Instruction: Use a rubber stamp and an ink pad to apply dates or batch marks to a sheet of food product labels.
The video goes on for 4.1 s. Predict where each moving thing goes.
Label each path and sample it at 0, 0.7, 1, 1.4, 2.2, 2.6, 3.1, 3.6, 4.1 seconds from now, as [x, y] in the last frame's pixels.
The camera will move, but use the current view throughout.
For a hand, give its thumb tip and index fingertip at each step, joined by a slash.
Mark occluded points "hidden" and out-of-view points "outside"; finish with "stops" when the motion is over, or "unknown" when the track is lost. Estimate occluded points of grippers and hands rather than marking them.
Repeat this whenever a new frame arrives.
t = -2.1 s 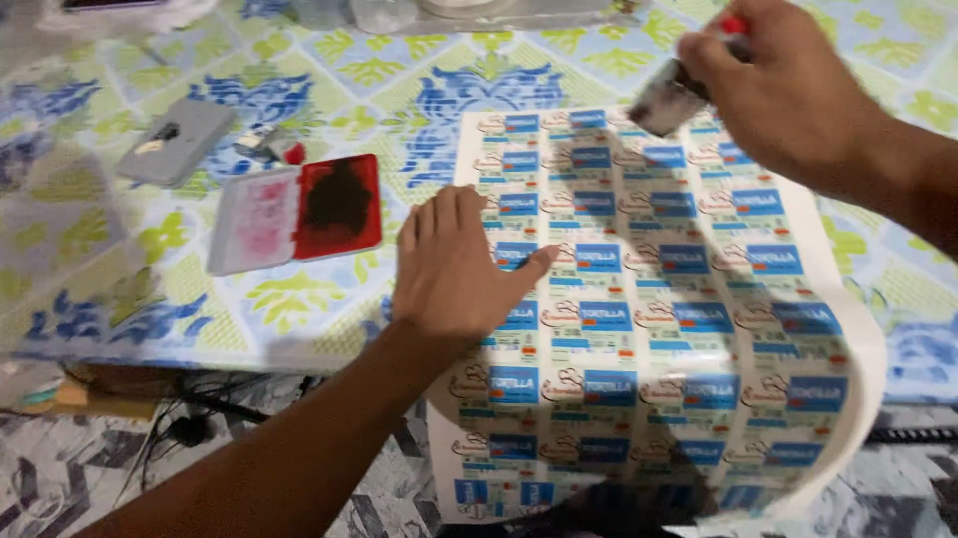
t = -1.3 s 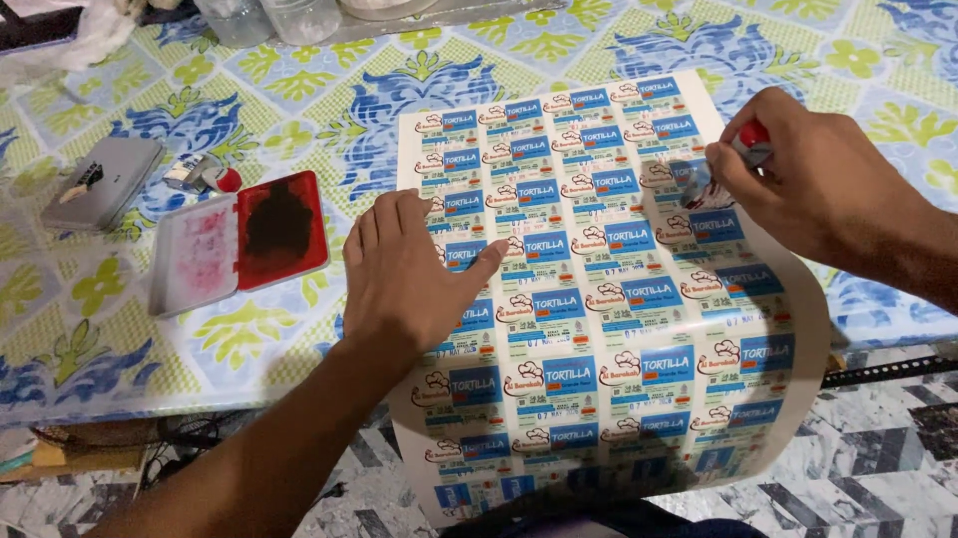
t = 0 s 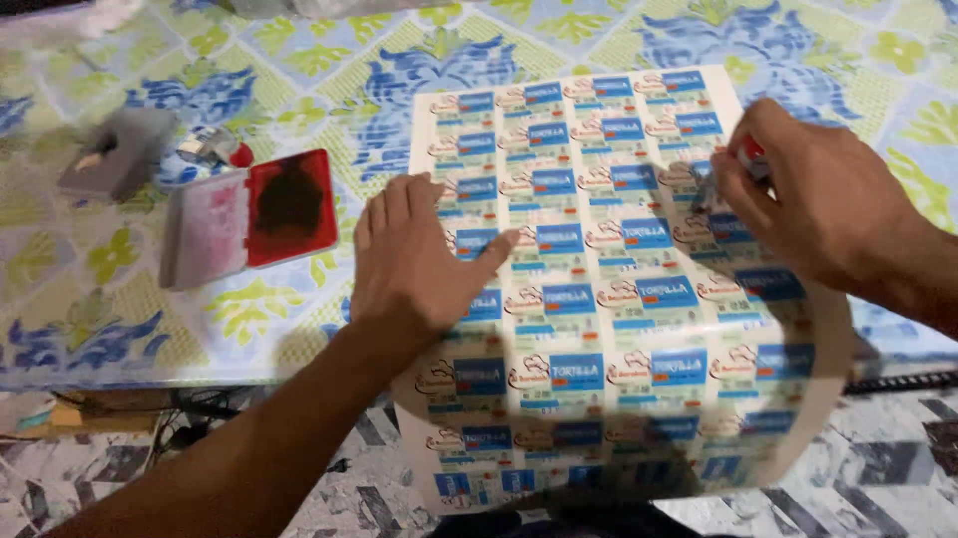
metal date stamp with red knob: [718, 179] [760, 120] [805, 20] [375, 109] [245, 207] [271, 210] [326, 143] [821, 120] [809, 144]
sheet of tortilla labels: [603, 272] [603, 272] [603, 272] [603, 272] [603, 272] [603, 272] [603, 272] [643, 267] [646, 271]
left hand: [514, 238]/[437, 188] [513, 236]/[436, 187] [514, 230]/[436, 187] [444, 258]/[445, 218] [462, 261]/[445, 268] [466, 257]/[442, 216] [466, 250]/[447, 233] [477, 211]/[450, 171] [476, 269]/[453, 200]
right hand: [723, 170]/[752, 158] [793, 94]/[791, 91] [922, 50]/[894, 73] [359, 74]/[397, 112] [249, 229]/[263, 202] [252, 182]/[278, 174] [313, 101]/[353, 136] [858, 91]/[852, 120] [864, 116]/[853, 153]

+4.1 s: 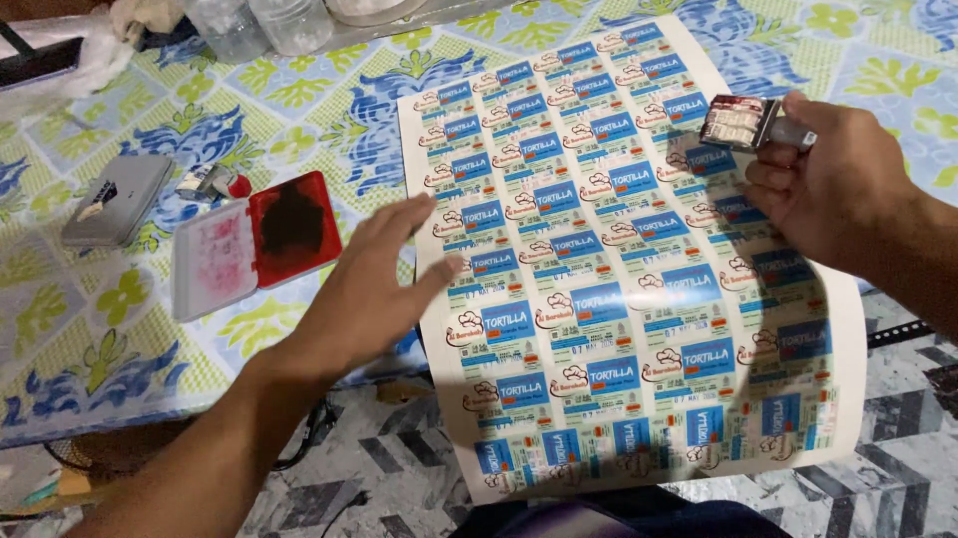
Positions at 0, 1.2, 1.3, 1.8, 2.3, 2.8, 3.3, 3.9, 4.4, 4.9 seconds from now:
metal date stamp with red knob: [753, 126] [472, 227] [472, 227] [466, 225] [461, 243] [459, 240] [559, 105] [563, 186] [557, 197] [547, 208]
left hand: [456, 266]/[431, 205] [448, 291]/[431, 231] [449, 290]/[430, 230] [448, 288]/[432, 234] [447, 291]/[436, 231] [449, 278]/[434, 220] [430, 263]/[432, 221] [451, 265]/[442, 220] stops
right hand: [797, 95]/[791, 129] [451, 229]/[478, 210] [447, 226]/[477, 212] [445, 226]/[470, 204] [441, 231]/[474, 211] [440, 214]/[460, 186] [563, 62]/[573, 92] [548, 174]/[570, 169] [547, 192]/[561, 181] [536, 202]/[556, 186]

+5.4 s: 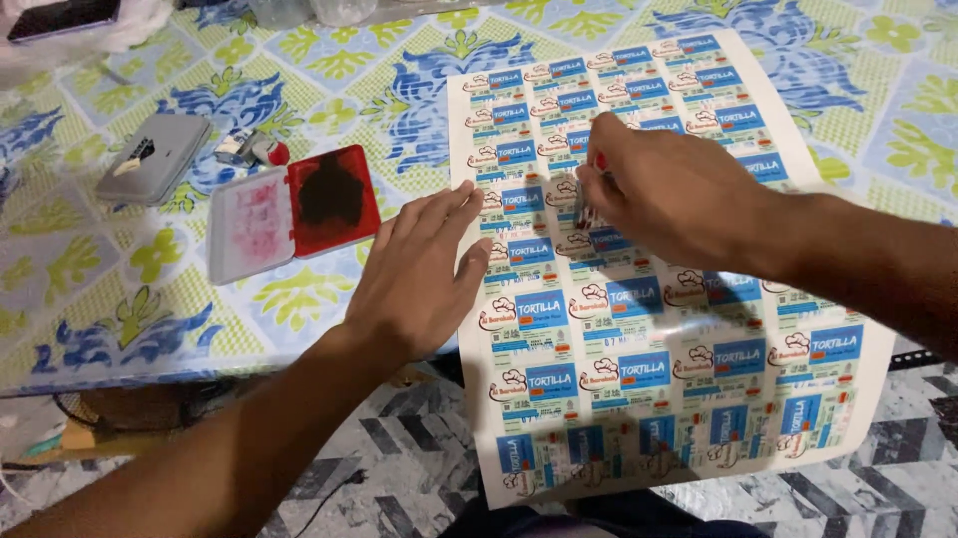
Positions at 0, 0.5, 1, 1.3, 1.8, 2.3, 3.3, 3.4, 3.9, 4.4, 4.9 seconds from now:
metal date stamp with red knob: [590, 194] [486, 76] [296, 177] [292, 194] [307, 188] [570, 76] [777, 167] [751, 167] [697, 176] [687, 183] [678, 188]
left hand: [483, 250]/[476, 197] [478, 249]/[464, 210] [482, 233]/[469, 192] [480, 237]/[460, 254] [483, 233]/[467, 184] [472, 235]/[464, 185] [679, 262]/[662, 247] [671, 268]/[658, 248] [669, 281]/[650, 256] [663, 284]/[645, 259] [659, 285]/[643, 262]
right hand: [585, 187]/[603, 175] [487, 29]/[505, 83] [288, 174]/[307, 145] [286, 185]/[302, 161] [287, 161]/[304, 143] [602, 41]/[568, 54] [806, 131]/[810, 163] [772, 130]/[756, 157] [681, 171]/[709, 171] [671, 178]/[696, 176] [663, 186]/[689, 177]

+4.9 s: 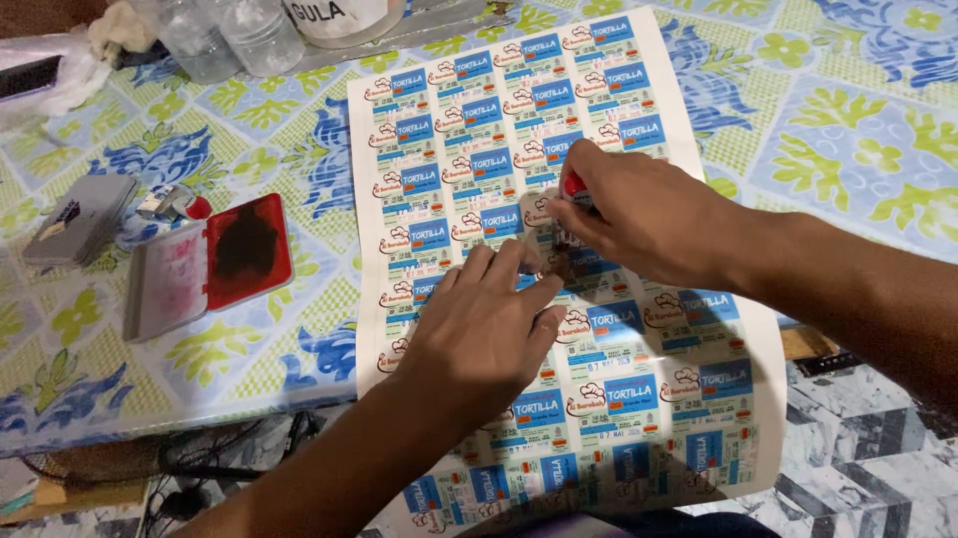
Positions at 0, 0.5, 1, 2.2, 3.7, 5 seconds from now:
metal date stamp with red knob: [570, 214] [562, 227] [696, 124] [665, 169] [648, 207] [247, 222]
left hand: [555, 312]/[549, 287] [552, 316]/[547, 294] [526, 319]/[536, 276] [401, 278]/[384, 204] [397, 277]/[384, 203] [415, 279]/[396, 245]
right hand: [553, 214]/[582, 201] [558, 222]/[580, 205] [737, 91]/[729, 107] [656, 155]/[678, 157] [648, 208]/[665, 190] [220, 194]/[265, 186]

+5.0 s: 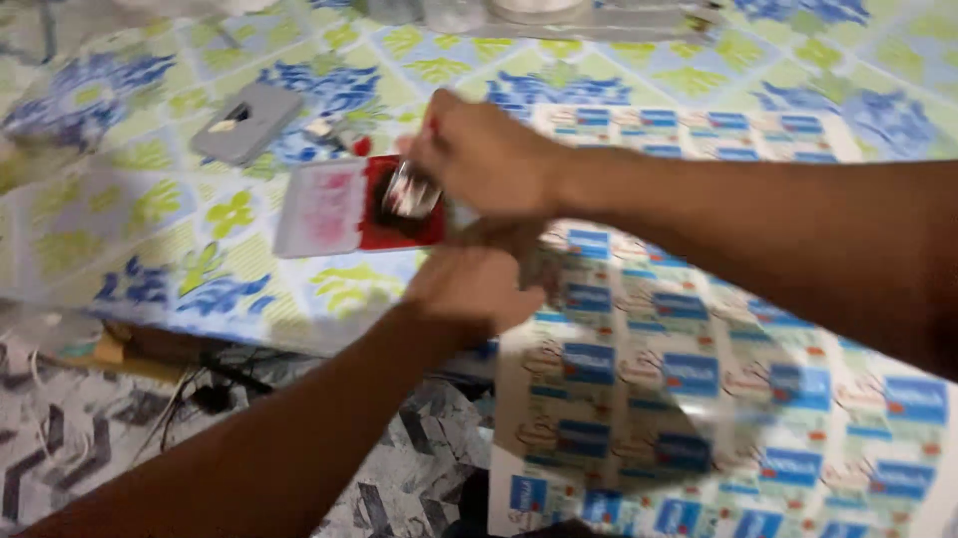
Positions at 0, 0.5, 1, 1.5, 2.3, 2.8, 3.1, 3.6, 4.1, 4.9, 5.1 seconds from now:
metal date stamp with red knob: [416, 179] [335, 184] [375, 203] [398, 186] [881, 240] [744, 211] [594, 230] [582, 230] [579, 229] [563, 241] [573, 235]
sheet of tortilla labels: [718, 314] [718, 314] [718, 314] [718, 314] [712, 265] [704, 249] stops
left hand: [546, 281]/[525, 240] [535, 271]/[532, 266] [540, 265]/[530, 238] [541, 264]/[537, 229] [566, 231]/[551, 190] [554, 277]/[542, 213] [553, 276]/[544, 226] [546, 275]/[543, 239] [549, 285]/[538, 220] [555, 287]/[544, 222] [559, 282]/[540, 228]
right hand: [407, 146]/[441, 148] [349, 212]/[360, 195] [361, 174]/[401, 193] [385, 144]/[410, 153] [945, 212]/[900, 234] [757, 175]/[739, 197] [584, 207]/[606, 209] [570, 215]/[581, 210] [559, 223]/[583, 213] [561, 230]/[576, 218] [571, 219]/[587, 214]

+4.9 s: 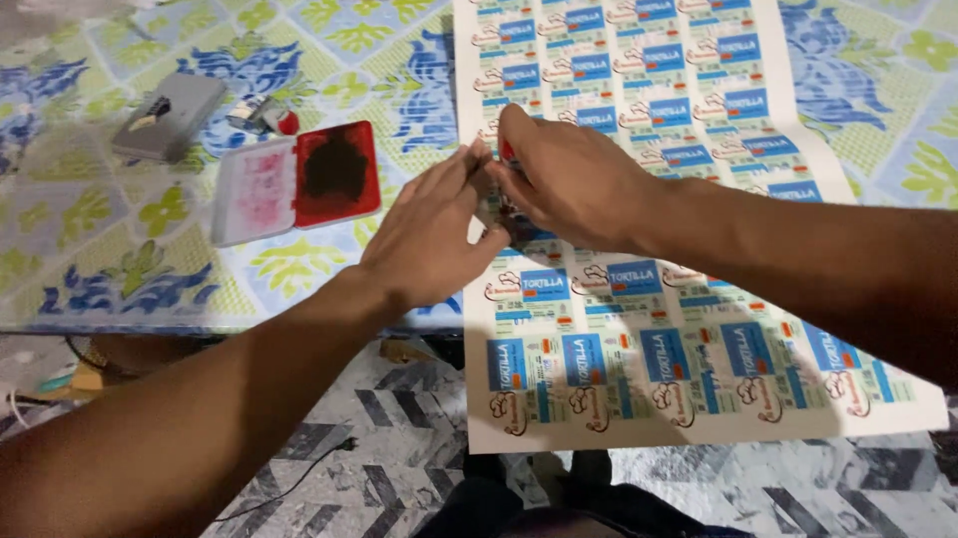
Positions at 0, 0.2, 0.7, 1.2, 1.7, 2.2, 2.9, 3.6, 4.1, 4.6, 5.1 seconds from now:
metal date stamp with red knob: [504, 185] [512, 177] [637, 126] [608, 150] [598, 175] [656, 71] [296, 156] [297, 156] [321, 112] [797, 119] [721, 146]
right hand: [500, 173]/[515, 160] [507, 161]/[525, 154] [625, 91]/[651, 108] [595, 142]/[614, 125] [591, 171]/[612, 153] [666, 34]/[646, 84] [270, 145]/[302, 120] [267, 131]/[295, 118] [298, 76]/[330, 67] [828, 74]/[808, 103] [708, 130]/[729, 128]

